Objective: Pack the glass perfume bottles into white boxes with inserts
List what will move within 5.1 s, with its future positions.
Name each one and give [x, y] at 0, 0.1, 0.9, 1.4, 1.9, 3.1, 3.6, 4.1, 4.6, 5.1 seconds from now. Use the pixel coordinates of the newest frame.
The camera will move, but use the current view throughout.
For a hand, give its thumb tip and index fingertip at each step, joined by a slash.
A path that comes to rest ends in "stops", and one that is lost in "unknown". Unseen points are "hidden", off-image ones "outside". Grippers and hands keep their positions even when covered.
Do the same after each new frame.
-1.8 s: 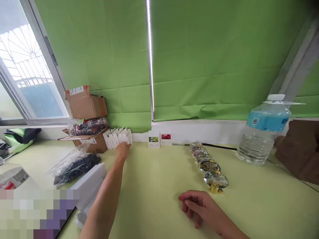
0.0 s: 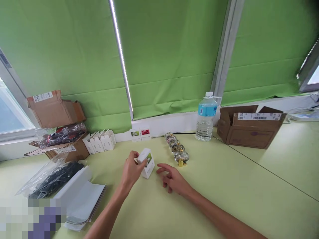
white perfume box with green picture: [147, 163] [149, 168] [154, 177] [159, 180] [159, 180] [163, 185] [163, 186] [161, 185] [161, 185] [161, 174]
left hand: [146, 160]/[140, 156] [153, 169]/[144, 154] [156, 184]/[152, 164] [160, 187]/[158, 167] [157, 187]/[156, 168] [153, 182]/[156, 179] [155, 185]/[160, 184] [152, 179]/[152, 174] [158, 184]/[155, 176] [152, 183]/[157, 175]
right hand: [162, 178]/[157, 167] [160, 180]/[156, 163] [159, 176]/[155, 177] unknown

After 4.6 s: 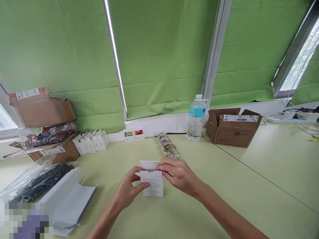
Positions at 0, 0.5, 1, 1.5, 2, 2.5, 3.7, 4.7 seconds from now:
white perfume box with green picture: [153, 183] [152, 173] [148, 175] [147, 174] [145, 174] [145, 175] [144, 174] [141, 169]
silver perfume cap: hidden [151, 172] hidden hidden hidden hidden hidden [162, 163]
left hand: [149, 183]/[147, 175] [144, 181]/[149, 174] [149, 186]/[156, 177] [152, 187]/[157, 180] [150, 186]/[153, 183] [150, 186]/[152, 183] [148, 184]/[152, 180] [142, 179]/[148, 168]
right hand: [163, 170]/[155, 171] [159, 166]/[159, 177] [155, 180]/[153, 180] [157, 178]/[152, 180] [152, 177]/[153, 184] [153, 176]/[153, 183] [151, 175]/[151, 180] [162, 165]/[168, 172]

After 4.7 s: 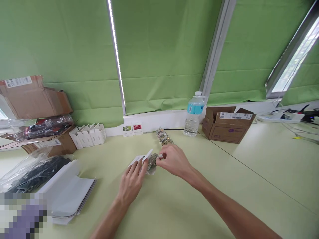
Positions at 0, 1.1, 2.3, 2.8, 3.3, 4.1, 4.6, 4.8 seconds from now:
white perfume box with green picture: [140, 162] [131, 158] stops
clear glass perfume bottle: [152, 163] [152, 178] [154, 177] [153, 177] [153, 177] [152, 176] [159, 164] [173, 158]
silver perfume cap: [161, 156] hidden [168, 175] [168, 177] [168, 180] stops
small silver spray nozzle: hidden hidden [155, 171] [154, 171] [168, 164] [172, 176] [174, 183] [174, 183]
left hand: [141, 171]/[147, 161] [130, 163]/[123, 148] [153, 182]/[151, 176] [153, 182]/[151, 178] [153, 182]/[151, 178] [152, 181]/[151, 178] [150, 176]/[149, 170] [151, 177]/[150, 177]
right hand: [161, 158]/[166, 164] [156, 172]/[159, 172] [170, 182]/[168, 179] [161, 173]/[158, 166] [167, 166]/[163, 168] [160, 178]/[156, 169] [164, 167]/[161, 161] [176, 159]/[173, 154]

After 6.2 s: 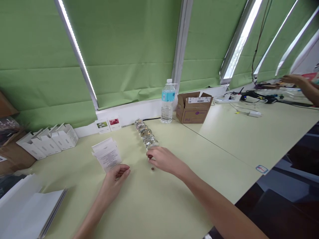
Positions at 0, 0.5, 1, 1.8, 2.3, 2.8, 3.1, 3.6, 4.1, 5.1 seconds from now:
white perfume box with green picture: [107, 155] [107, 155] [107, 155] [107, 155] [107, 155] [107, 156] [112, 161] [117, 165] stops
small silver spray nozzle: [153, 169] [153, 169] [153, 169] [156, 152] stops
white cardboard insert: hidden hidden hidden hidden hidden hidden [116, 144] [120, 140] [126, 135] [107, 150]
left hand: [130, 170]/[130, 169] [130, 171]/[131, 170] [131, 171]/[131, 170] [131, 171]/[131, 169] [111, 163]/[107, 162] [107, 161]/[107, 156] [108, 164]/[111, 157] [114, 165]/[116, 159] [106, 161]/[103, 156] [86, 154]/[94, 159]
right hand: [152, 160]/[152, 162] [156, 153]/[154, 149] [155, 155]/[158, 156] [160, 152]/[157, 153] [152, 146]/[155, 150] [141, 156]/[143, 160] [122, 148]/[120, 142] [123, 132]/[120, 131] [129, 123]/[130, 126] [110, 143]/[110, 146]

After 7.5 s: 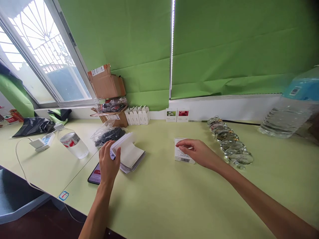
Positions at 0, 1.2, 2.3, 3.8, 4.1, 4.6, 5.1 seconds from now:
white perfume box with green picture: [183, 153] [168, 128] [150, 114] [154, 114] stops
white perfume box with green picture: [171, 116] [171, 116] [171, 116] [182, 143] [185, 147] [185, 156] [188, 150]
left hand: [120, 149]/[116, 142] [168, 139]/[164, 136] [154, 120]/[146, 121] [185, 139]/[181, 135] [192, 152]/[193, 140] [198, 163]/[195, 143] [201, 158]/[186, 141]
right hand: [181, 147]/[177, 148] [191, 148]/[186, 145] [190, 146]/[186, 146] [198, 137]/[193, 134] [192, 139]/[190, 140] [192, 143]/[188, 145] [195, 148]/[198, 156]

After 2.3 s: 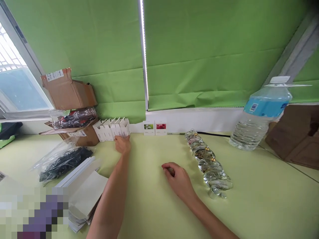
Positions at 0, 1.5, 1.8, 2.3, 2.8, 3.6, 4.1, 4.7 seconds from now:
white perfume box with green picture: [149, 128] [158, 166] [160, 174] [159, 189] [162, 180] [168, 185] [160, 181] [156, 187]
left hand: [129, 135]/[120, 136] [159, 164]/[155, 158] [166, 189]/[167, 167] [172, 214]/[169, 174] [177, 197]/[159, 170] [178, 200]/[165, 175] [167, 184]/[155, 166] [161, 186]/[155, 168]
right hand: [167, 170]/[162, 169] [173, 161]/[168, 156] [165, 167]/[164, 166] [165, 175]/[162, 174] [168, 184]/[172, 194] [179, 197]/[184, 200] [177, 168]/[169, 169] [164, 183]/[161, 174]

